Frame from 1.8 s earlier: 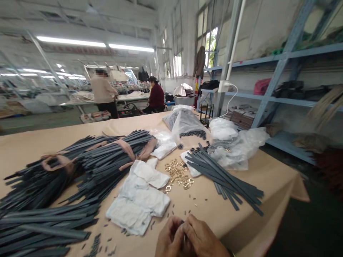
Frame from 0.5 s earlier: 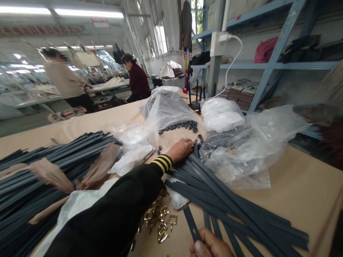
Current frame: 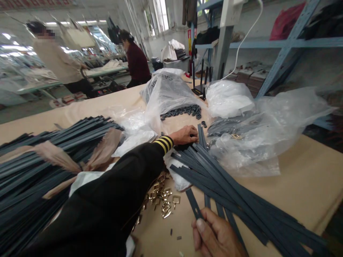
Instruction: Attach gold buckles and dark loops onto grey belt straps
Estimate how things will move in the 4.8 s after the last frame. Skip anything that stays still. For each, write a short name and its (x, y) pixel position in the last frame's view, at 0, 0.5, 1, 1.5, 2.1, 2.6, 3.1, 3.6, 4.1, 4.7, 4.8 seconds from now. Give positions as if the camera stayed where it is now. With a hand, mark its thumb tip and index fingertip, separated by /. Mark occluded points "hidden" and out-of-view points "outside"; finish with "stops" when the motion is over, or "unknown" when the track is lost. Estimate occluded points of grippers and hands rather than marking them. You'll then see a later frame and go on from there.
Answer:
grey belt strap: (197, 213) outside outside outside outside hidden outside outside outside hidden hidden
handful of dark loops: (192, 140) (145, 165) (154, 229) hidden hidden outside stops
left hand: (198, 140)/(198, 142) (148, 162)/(151, 166) (147, 228)/(158, 208) (169, 209)/(172, 212) (159, 256)/outside outside outside unknown
right hand: (196, 221)/(194, 237) (197, 223)/(194, 233) (198, 226)/(194, 227) (199, 228)/(194, 226) outside outside outside outside unknown

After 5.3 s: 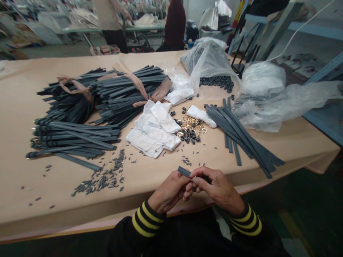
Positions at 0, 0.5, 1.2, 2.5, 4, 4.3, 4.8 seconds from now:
grey belt strap: (189, 175) (187, 173) (185, 172) (198, 176) (191, 193) (197, 182) (192, 175)
gold buckle: (192, 181) (189, 176) (190, 179) (194, 173) (188, 182) (186, 179) (182, 175)
left hand: (194, 173)/(194, 182) (187, 168)/(189, 172) (191, 173)/(189, 175) (192, 174)/(191, 174) (190, 184)/(187, 187) (189, 176)/(186, 181) (189, 174)/(187, 180)
right hand: (194, 180)/(190, 179) (194, 177)/(188, 176) (193, 182)/(189, 179) (193, 176)/(195, 173) (193, 189)/(196, 196) (192, 186)/(194, 189) (191, 172)/(194, 176)

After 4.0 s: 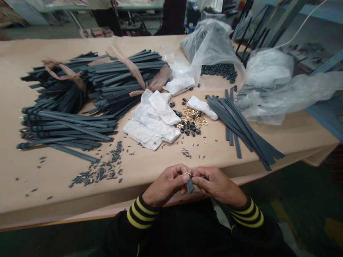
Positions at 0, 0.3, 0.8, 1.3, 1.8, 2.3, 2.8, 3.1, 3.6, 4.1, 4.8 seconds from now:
grey belt strap: (191, 185) (197, 174) (192, 167) (204, 163) (194, 156) (208, 148) (214, 157) (195, 147) (205, 152) (209, 153) (206, 152)
gold buckle: (188, 174) (186, 171) (182, 167) (177, 159) (171, 158) (177, 162) (180, 165) (182, 166) (178, 163) (175, 164) (175, 164)
dark loop: hidden hidden hidden hidden (195, 146) (191, 158) (189, 164) (191, 162) (200, 165) stops
left hand: (190, 176)/(186, 179) (189, 168)/(185, 173) (189, 166)/(186, 172) (185, 158)/(182, 164) (179, 156)/(177, 161) (185, 162)/(183, 167) (186, 164)/(183, 169) (189, 166)/(187, 170) (185, 163)/(183, 168) stops
right hand: (192, 181)/(196, 187) (191, 178)/(193, 181) (191, 164)/(193, 168) (193, 135)/(192, 136) (194, 149)/(193, 146) (193, 161)/(193, 158) (192, 165)/(192, 162) (193, 163)/(193, 160) (200, 166)/(199, 162) (200, 167)/(198, 162) (198, 164)/(197, 162)

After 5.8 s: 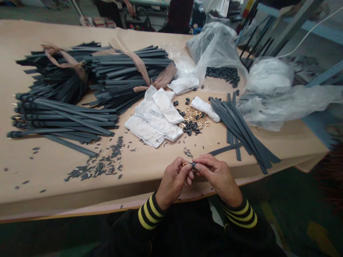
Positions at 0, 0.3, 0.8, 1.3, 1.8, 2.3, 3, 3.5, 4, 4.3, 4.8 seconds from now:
grey belt strap: (213, 153) (211, 153) (211, 163) (200, 175) (197, 177) (195, 178) (187, 171) (134, 146) (75, 117) stops
gold buckle: (186, 164) (183, 165) (178, 167) (182, 173) (183, 174) (181, 176) hidden hidden hidden hidden hidden
dark loop: (193, 165) (192, 167) (192, 168) (192, 176) (191, 177) (191, 178) hidden hidden hidden hidden hidden
grey belt strap: hidden hidden hidden hidden hidden hidden hidden (238, 123) (231, 123) (193, 166) (194, 172)
left hand: (191, 164)/(191, 170) (189, 164)/(193, 170) (190, 167)/(188, 171) (195, 173)/(191, 176) (190, 176)/(188, 178) (191, 176)/(188, 179) (184, 171)/(186, 171) unknown
right hand: (195, 165)/(193, 161) (193, 166)/(196, 168) (205, 163)/(202, 153) (197, 179)/(205, 188) (198, 179)/(201, 188) (196, 180)/(201, 188) (186, 175)/(187, 184) (230, 128)/(228, 128) (224, 125)/(223, 126) (190, 163)/(191, 168) (192, 167)/(192, 173)

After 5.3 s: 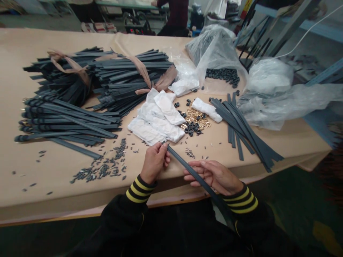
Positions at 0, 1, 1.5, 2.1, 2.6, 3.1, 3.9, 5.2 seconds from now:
grey belt strap: (204, 184) (207, 186) (217, 171) (222, 173) (204, 165) (199, 164) (227, 160) (226, 180)
dark loop: hidden hidden hidden (203, 139) (198, 162) (195, 162) hidden hidden
gold buckle: hidden hidden hidden hidden hidden hidden (210, 118) (205, 154)
left hand: (168, 144)/(167, 152) (189, 165)/(192, 162) (196, 136)/(197, 137) (204, 136)/(205, 140) (199, 160)/(199, 166) (197, 160)/(193, 161) (209, 123)/(210, 126) (205, 155)/(208, 150)
right hand: (199, 162)/(190, 165) (188, 164)/(188, 166) (206, 145)/(204, 149) (211, 145)/(206, 148) (206, 165)/(210, 174) (199, 160)/(199, 168) (221, 140)/(219, 143) (210, 156)/(210, 163)

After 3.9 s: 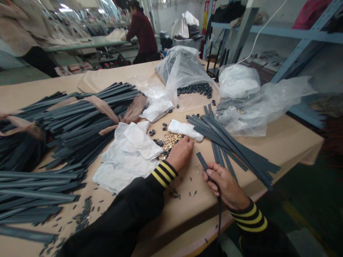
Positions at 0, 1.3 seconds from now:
grey belt strap: (219, 196) (220, 244)
gold buckle: (191, 141) (185, 207)
left hand: (191, 148)/(194, 150) (185, 211)/(188, 199)
right hand: (207, 169)/(206, 173) (192, 209)/(195, 216)

